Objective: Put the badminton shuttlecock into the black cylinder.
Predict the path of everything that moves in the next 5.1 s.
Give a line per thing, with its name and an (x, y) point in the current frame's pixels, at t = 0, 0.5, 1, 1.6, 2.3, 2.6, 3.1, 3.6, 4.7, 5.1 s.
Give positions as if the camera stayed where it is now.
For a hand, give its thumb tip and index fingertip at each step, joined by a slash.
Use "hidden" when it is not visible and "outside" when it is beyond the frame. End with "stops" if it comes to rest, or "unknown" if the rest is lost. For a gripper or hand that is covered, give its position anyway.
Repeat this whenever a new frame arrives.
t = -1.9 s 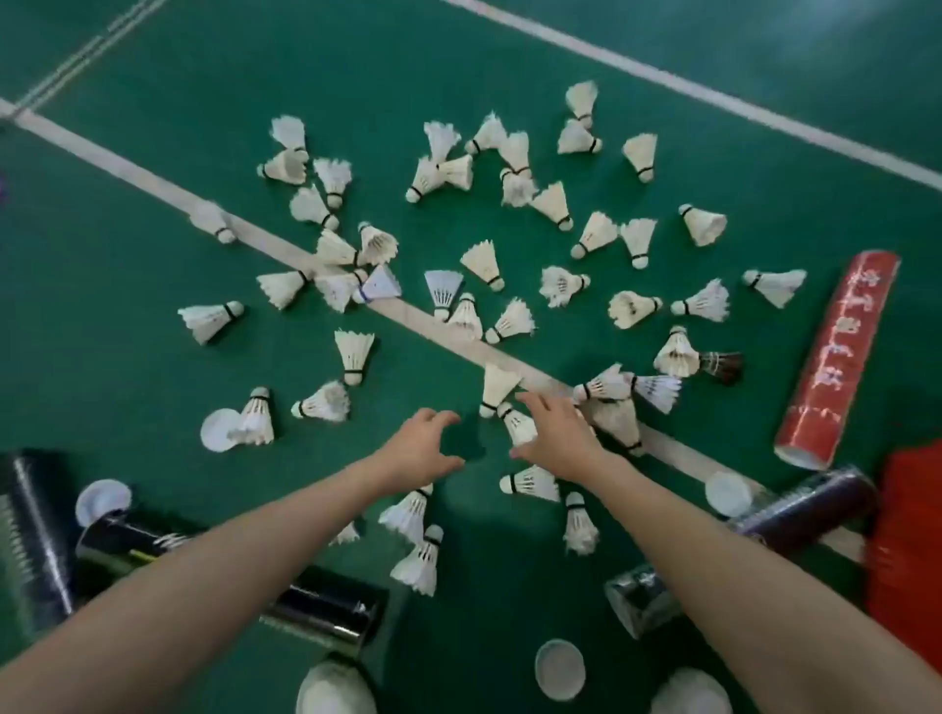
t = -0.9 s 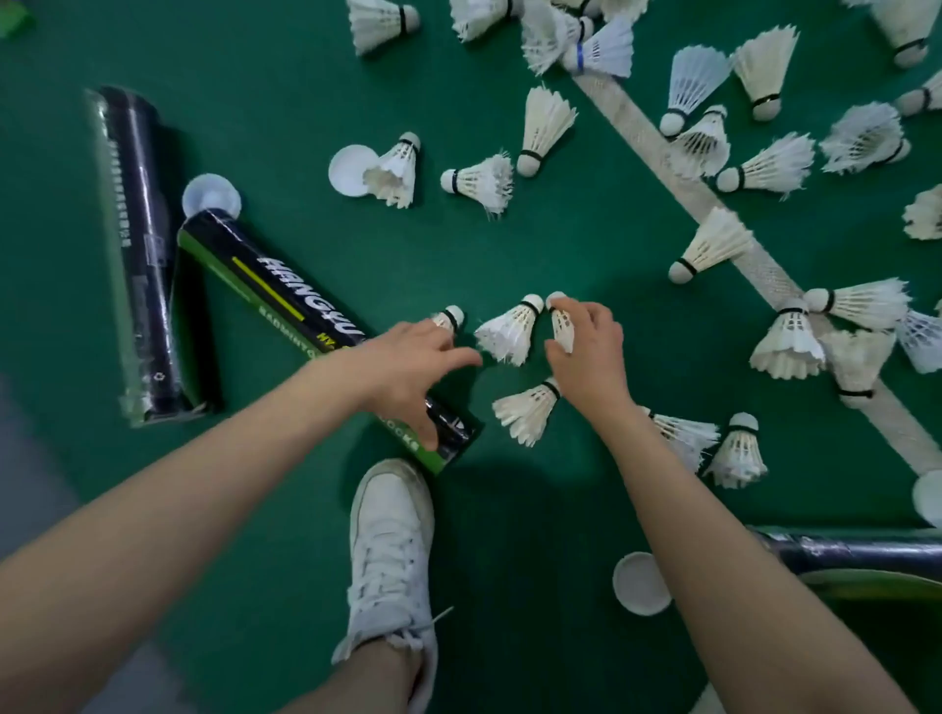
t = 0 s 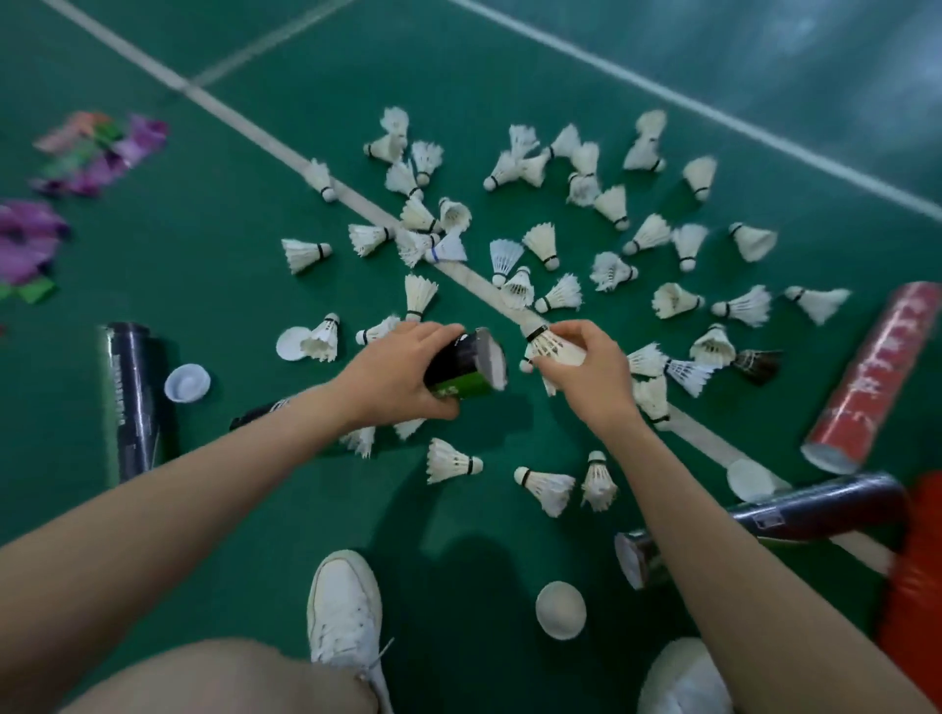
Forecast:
black and green Hangyu tube: (375, 390) (449, 293) (394, 381) (381, 424) (380, 442) (405, 385) (448, 387) (411, 435) (445, 395) (423, 397)
white feather shuttlecock: (553, 347) (677, 273) (548, 341) hidden hidden hidden hidden hidden hidden hidden
white feather shuttlecock: (546, 487) (546, 487) (546, 487) (546, 487) (563, 399) (567, 345) hidden hidden hidden hidden
white feather shuttlecock: (598, 483) (598, 483) (598, 483) (598, 483) (598, 483) (598, 483) (598, 483) (595, 475) (569, 407) (576, 427)
left hand: (457, 409)/(463, 328) (598, 322)/(615, 200) (507, 389)/(507, 305) (485, 430)/(488, 369) (475, 432)/(471, 374) (494, 386)/(485, 320) (556, 389)/(545, 314) (525, 435)/(526, 373) (523, 400)/(523, 345) (540, 402)/(533, 354)
right hand: (536, 355)/(545, 329) (704, 242)/(691, 185) (548, 283)/(588, 235) (533, 371)/(495, 384) (554, 413)/(571, 390) (574, 365)/(579, 301) (600, 329)/(571, 307) (585, 475)/(632, 457) (573, 407)/(583, 391) (606, 391)/(600, 375)

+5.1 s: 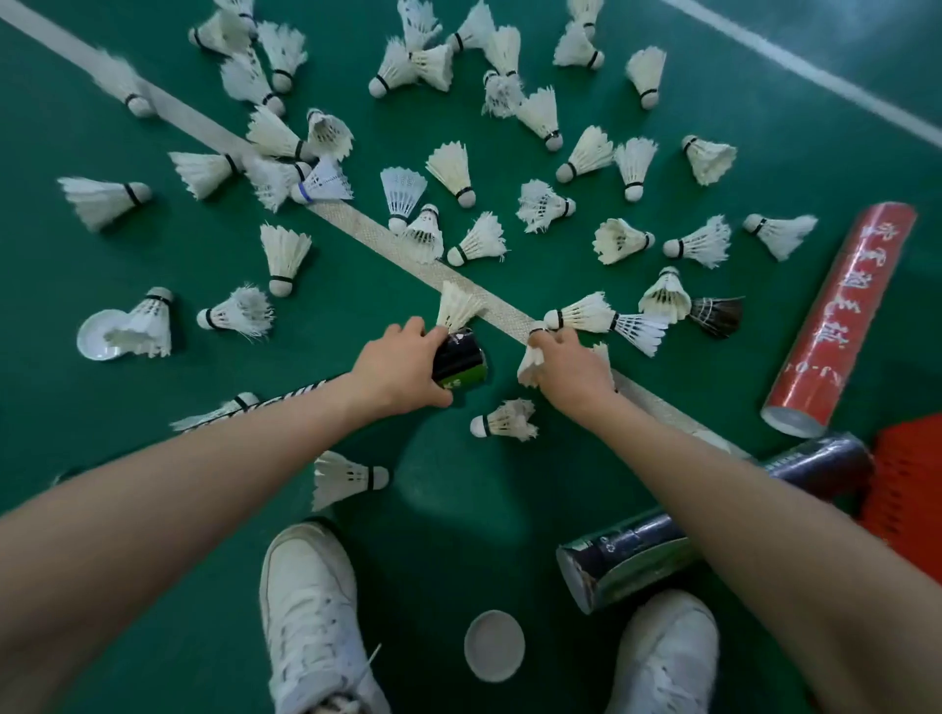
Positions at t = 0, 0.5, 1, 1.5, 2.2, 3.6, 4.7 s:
black and green Hangyu tube: (287, 408) (328, 391) (353, 425) (347, 438) (336, 431) (257, 430) (393, 390)
white feather shuttlecock: (531, 364) (566, 299) (535, 336) hidden hidden hidden hidden
white feather shuttlecock: (601, 361) (601, 361) (601, 361) (601, 361) (590, 321) hidden hidden
white feather shuttlecock: (458, 308) (458, 308) (458, 308) (458, 308) (458, 308) (444, 328) hidden
left hand: (455, 394)/(445, 328) (477, 372)/(468, 288) (498, 409)/(486, 319) (497, 396)/(483, 316) (481, 396)/(466, 320) (404, 357)/(362, 292) (530, 348)/(506, 286)
right hand: (541, 367)/(533, 345) (593, 285)/(584, 279) (548, 290)/(519, 276) (581, 332)/(556, 329) (554, 335)/(591, 281) (446, 306)/(445, 297) (547, 303)/(544, 261)

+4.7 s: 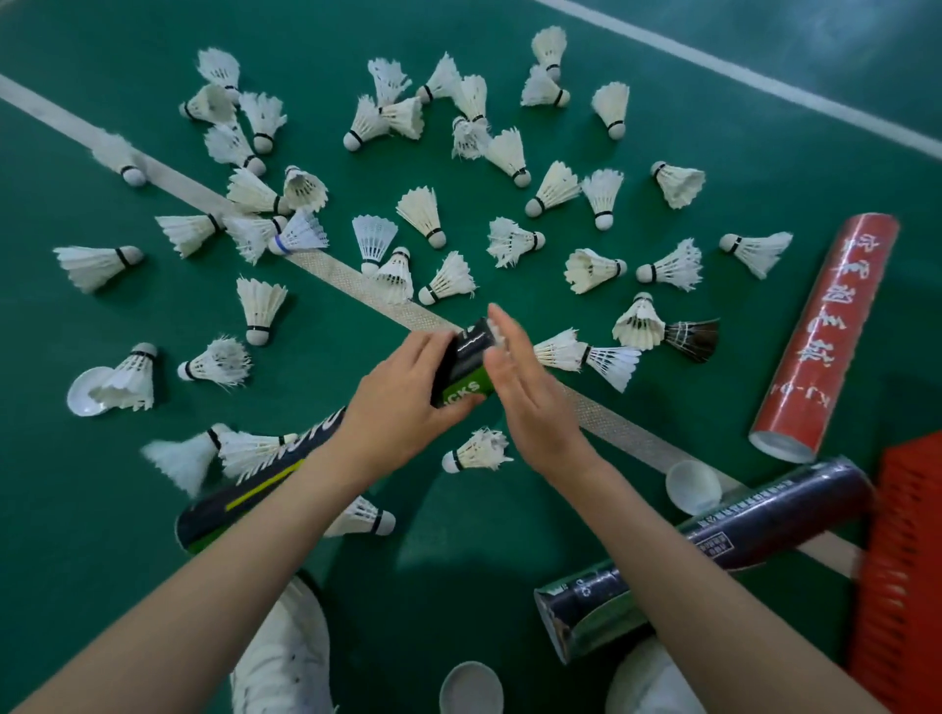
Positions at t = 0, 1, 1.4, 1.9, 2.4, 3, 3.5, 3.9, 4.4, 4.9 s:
black and green Hangyu tube: (341, 439) (382, 415) (345, 451) (327, 461) (353, 419) (342, 430) (285, 487) (272, 478) (298, 439) (178, 541)
white feather shuttlecock: (478, 452) (478, 452) (478, 452) (478, 452) (478, 452) (478, 452) (478, 452) (488, 412) (464, 338) hidden
white feather shuttlecock: (559, 350) (559, 350) (559, 350) (559, 350) (537, 330) (505, 326) hidden hidden hidden hidden
bluish-white shuttlecock: (614, 365) (605, 317) (533, 379) (493, 367) hidden hidden hidden hidden hidden hidden
left hand: (479, 389)/(456, 328) (515, 377)/(489, 329) (491, 410)/(473, 348) (468, 411)/(449, 351) (479, 381)/(455, 338) (477, 379)/(451, 320) (436, 432)/(414, 371) (420, 419)/(400, 367) (439, 381)/(416, 325) (344, 442)/(313, 387)
right hand: (484, 346)/(487, 302) (626, 334)/(628, 290) (549, 371)/(528, 330) (516, 368)/(503, 339) (537, 331)/(546, 291) (520, 331)/(514, 302) (486, 387)/(490, 364) (493, 401)/(502, 378) (475, 322)/(463, 325) (393, 402)/(397, 391)

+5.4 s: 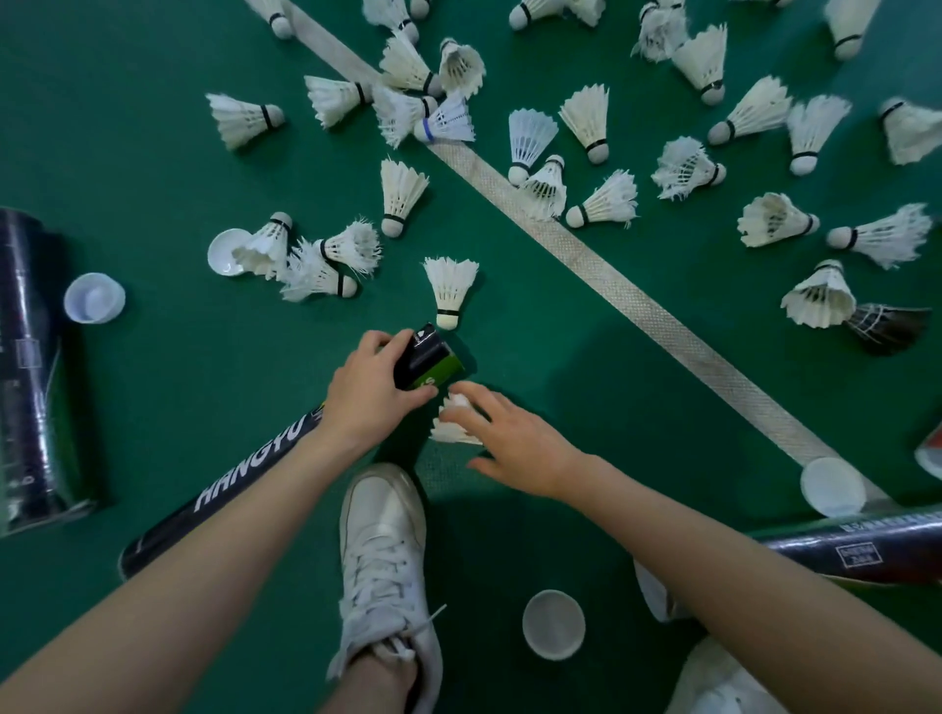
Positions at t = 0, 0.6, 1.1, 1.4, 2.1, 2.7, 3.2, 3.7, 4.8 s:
black and green Hangyu tube: (290, 449) (410, 377) (449, 375) (440, 366) (402, 384) (376, 396) (330, 419) (432, 315) (434, 294)
white feather shuttlecock: (456, 421) (658, 257) (656, 268) (632, 265) (573, 284) hidden hidden hidden hidden
white feather shuttlecock: (449, 289) (449, 289) (449, 289) (449, 289) (449, 289) (449, 289) (451, 296) (642, 193) hidden
left hand: (438, 382)/(408, 325) (560, 326)/(532, 254) (602, 336)/(579, 255) (584, 321)/(554, 274) (544, 364)/(513, 306) (462, 319)/(426, 289) (406, 308)/(365, 287) (522, 258)/(478, 201) (542, 266)/(517, 216)
right hand: (473, 453)/(445, 410) (640, 266)/(682, 251) (667, 278)/(670, 248) (642, 282)/(659, 235) (582, 299)/(575, 264) (508, 249)/(500, 235) (454, 294)/(460, 269) (641, 214)/(658, 209) (598, 220)/(600, 192)

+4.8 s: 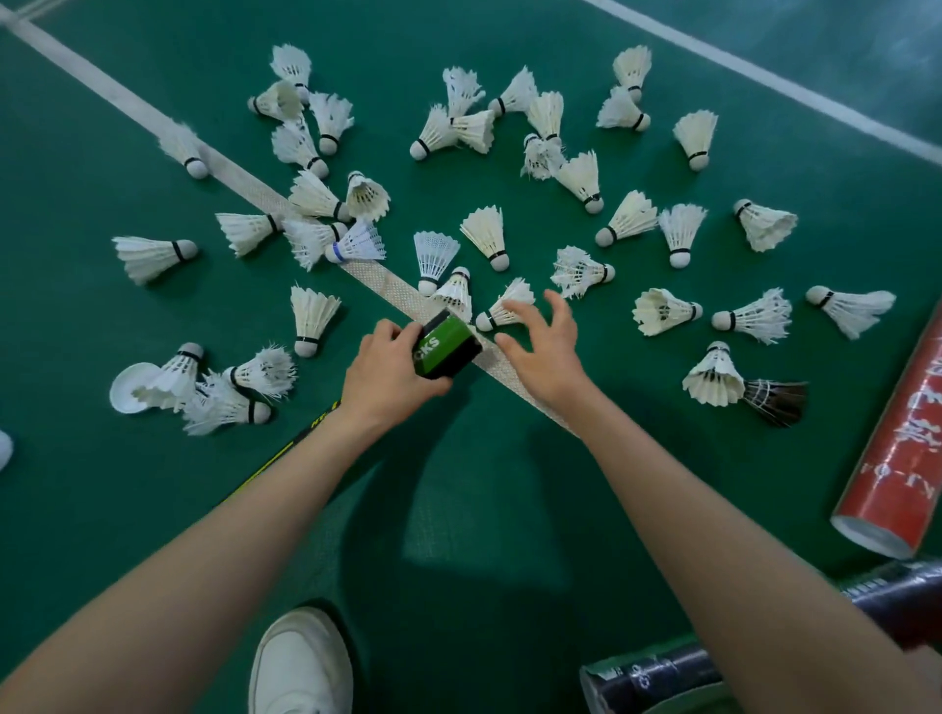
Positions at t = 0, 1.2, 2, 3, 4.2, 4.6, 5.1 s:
black and green Hangyu tube: (346, 417) (338, 507) (317, 424) (379, 452) (467, 449) (491, 438) (488, 450)
white feather shuttlecock: (508, 306) (521, 394) hidden hidden hidden hidden hidden
white feather shuttlecock: (455, 291) (455, 291) (455, 291) (550, 332) hidden hidden hidden
left hand: (452, 379)/(425, 331) (482, 470)/(465, 391) (420, 376)/(380, 331) (515, 413)/(493, 339) (559, 412)/(488, 259) (580, 427)/(533, 282) (581, 450)/(537, 273)
right hand: (498, 333)/(498, 305) (526, 419)/(523, 381) (458, 322)/(445, 299) (577, 332)/(573, 344) (445, 404)/(450, 185) (565, 505)/(550, 272) (498, 492)/(495, 139)

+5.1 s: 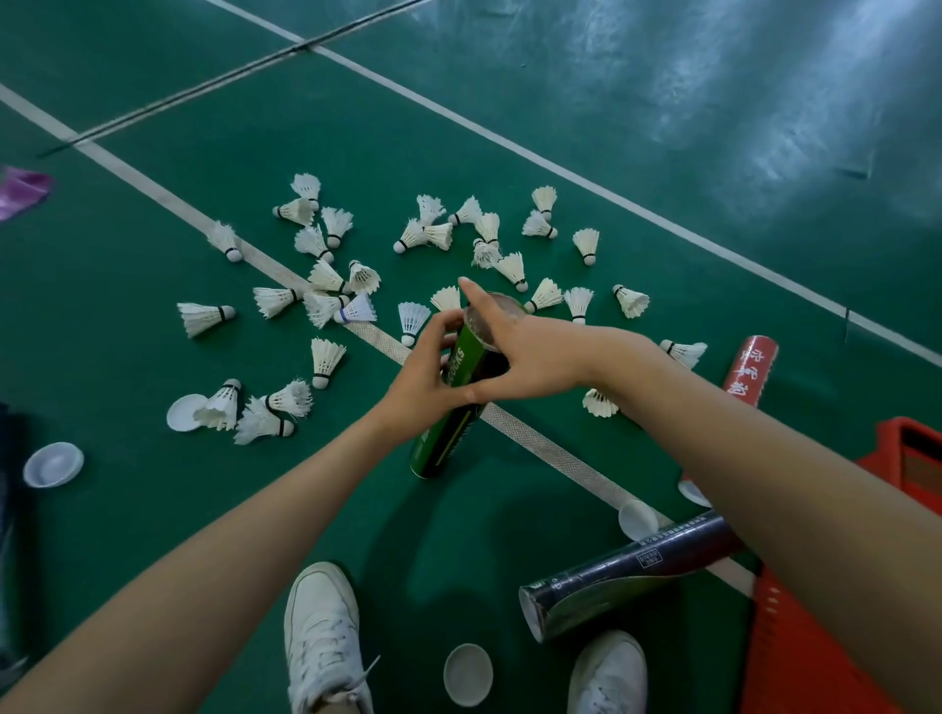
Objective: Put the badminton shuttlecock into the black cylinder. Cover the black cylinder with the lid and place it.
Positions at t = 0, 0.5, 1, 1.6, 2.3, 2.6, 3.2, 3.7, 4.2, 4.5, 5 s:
black and green Hangyu tube: (459, 390) (471, 389) (307, 470) (265, 563) (278, 553) (290, 539) (324, 511) (333, 503) (370, 501) (399, 491) (394, 499)
white round plastic lid: (468, 674) (468, 674) (468, 674) (468, 674) (446, 509) (453, 499) (448, 440) (479, 442) (510, 443) (499, 424) (503, 414)
left hand: (496, 386)/(477, 319) (517, 376)/(491, 313) (418, 462)/(421, 396) (371, 558)/(383, 492) (377, 543)/(380, 479) (383, 525)/(382, 465) (406, 501)/(401, 436) (442, 494)/(442, 425) (459, 499)/(461, 430) (454, 493)/(466, 426) (469, 476)/(475, 428)
right hand: (464, 392)/(461, 273) (467, 316)/(489, 245) (475, 449)/(479, 418) (456, 652)/(447, 616) (443, 555)/(438, 514) (452, 511)/(459, 514) (443, 444)/(439, 419) (480, 404)/(463, 394) (513, 423)/(486, 430) (516, 409)/(483, 398) (513, 388)/(476, 371)

